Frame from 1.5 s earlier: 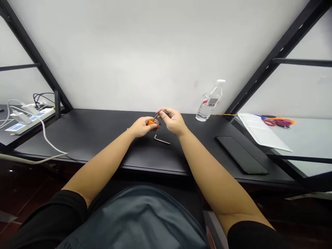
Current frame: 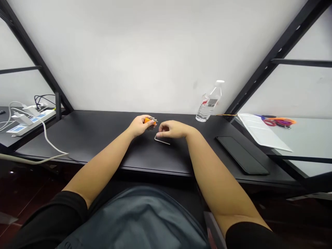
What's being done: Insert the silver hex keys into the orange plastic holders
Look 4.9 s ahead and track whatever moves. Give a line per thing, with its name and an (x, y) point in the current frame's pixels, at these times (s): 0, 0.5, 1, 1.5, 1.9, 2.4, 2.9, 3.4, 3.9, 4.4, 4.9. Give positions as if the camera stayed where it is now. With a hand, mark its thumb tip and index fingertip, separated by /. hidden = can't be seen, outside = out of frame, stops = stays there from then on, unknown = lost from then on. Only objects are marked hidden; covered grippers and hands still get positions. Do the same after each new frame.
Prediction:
orange hex key holder: (148, 121) (148, 121) (149, 124) (151, 126) (151, 126) (153, 125) (154, 133) (158, 141) stops
large silver hex key: (161, 141) (159, 135) (160, 112) (157, 117) (155, 117) hidden hidden hidden hidden hidden hidden
left hand: (155, 120)/(154, 120) (156, 121)/(155, 122) (157, 125)/(156, 126) (159, 128)/(159, 129) (159, 127)/(158, 128) (154, 117)/(156, 123) (156, 124)/(156, 124) (158, 136)/(158, 135) (159, 138)/(153, 136) (152, 118)/(148, 123) (131, 109)/(129, 115)
right hand: (157, 135)/(160, 133) (161, 140)/(163, 138) (164, 111)/(164, 107) (158, 116)/(157, 112) (160, 112)/(157, 112) (153, 126)/(155, 125) (156, 130)/(165, 133) (159, 139)/(166, 142) (159, 138)/(171, 137) (158, 138)/(169, 136) (155, 136)/(164, 135)

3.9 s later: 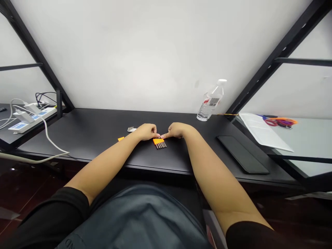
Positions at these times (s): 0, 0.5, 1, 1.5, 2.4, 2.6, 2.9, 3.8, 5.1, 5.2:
orange hex key holder: (159, 141) (158, 141) (158, 141) (165, 140) (169, 138) stops
orange hex key holder: (121, 139) (121, 139) (121, 139) (122, 139) (132, 112) (135, 115) (135, 115) (136, 116) (140, 118) (141, 117)
left hand: (160, 137)/(154, 135) (153, 117)/(149, 122) (133, 108)/(130, 114) (127, 143)/(124, 138) (136, 108)/(137, 113) (140, 112)/(140, 116) (140, 112)/(140, 116) (141, 113)/(140, 118) (148, 121)/(147, 120) (148, 121)/(147, 119)
right hand: (160, 137)/(172, 136) (159, 137)/(170, 135) (156, 135)/(165, 134) (159, 139)/(167, 135) (149, 144)/(151, 138) (149, 145)/(152, 141) (151, 149)/(152, 141) (151, 146)/(149, 143) (150, 114)/(151, 114) (150, 113)/(151, 114)

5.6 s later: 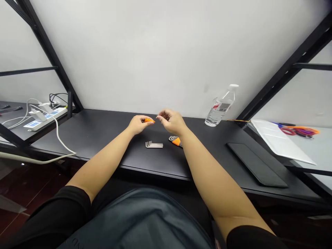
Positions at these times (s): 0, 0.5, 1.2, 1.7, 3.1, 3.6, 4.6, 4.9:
right hand: (158, 117)/(159, 117) (157, 121)/(158, 119) (157, 122)/(155, 123) (153, 146)/(156, 141) (157, 116)/(158, 118) (159, 120)/(156, 118) (154, 127)/(156, 129) (154, 148)/(158, 143)

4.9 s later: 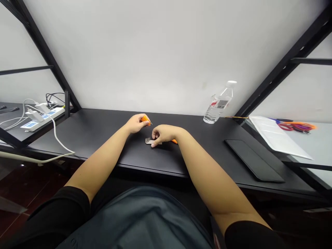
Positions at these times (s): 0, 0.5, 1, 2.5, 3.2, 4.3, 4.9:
small silver hex key: hidden (154, 140) (155, 117) (151, 119) hidden hidden hidden
silver hex key: hidden hidden hidden hidden (153, 138) (156, 116) (152, 116)
right hand: (152, 146)/(156, 141) (155, 148)/(157, 143) (157, 112)/(157, 112) (153, 118)/(152, 119) (151, 138)/(155, 135) (158, 111)/(158, 113) (154, 115)/(154, 120)

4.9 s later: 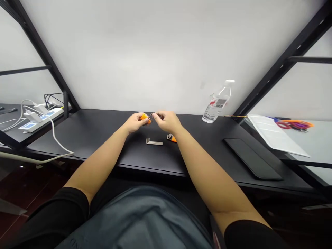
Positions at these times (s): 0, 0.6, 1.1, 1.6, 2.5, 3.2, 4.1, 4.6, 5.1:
silver hex key: hidden (153, 141) (155, 122) (153, 116) hidden hidden hidden hidden hidden
silver hex key: hidden hidden (157, 143) (157, 143) (156, 143) (154, 124) (152, 118) (152, 116) (151, 122)
left hand: (150, 119)/(149, 121) (151, 123)/(150, 124) (152, 123)/(150, 124) (152, 122)/(151, 124) (150, 123)/(150, 123) (151, 125)/(150, 126) stops
right hand: (153, 115)/(153, 120) (153, 146)/(157, 144) (156, 120)/(155, 121) (155, 114)/(153, 114) (152, 140)/(158, 137) (154, 126)/(155, 127) (158, 116)/(151, 116) (157, 113)/(159, 119) (150, 125)/(155, 128)

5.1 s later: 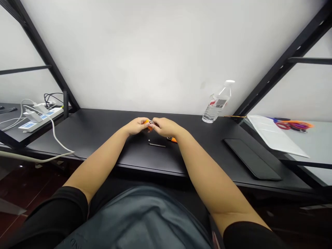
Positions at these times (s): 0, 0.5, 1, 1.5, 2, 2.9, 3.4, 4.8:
orange hex key holder: (148, 124) (147, 121) (146, 120) (146, 119) (149, 121) (150, 122) (148, 120) (148, 131)
large silver hex key: (157, 145) (157, 145) (157, 145) (153, 124) (155, 112) (155, 113) (153, 112) hidden
right hand: (150, 125)/(154, 128) (151, 120)/(153, 124) (149, 124)/(156, 131) (151, 118)/(156, 126) (166, 101)/(162, 112) (168, 100)/(163, 111) (162, 103)/(159, 113) (145, 125)/(157, 131)

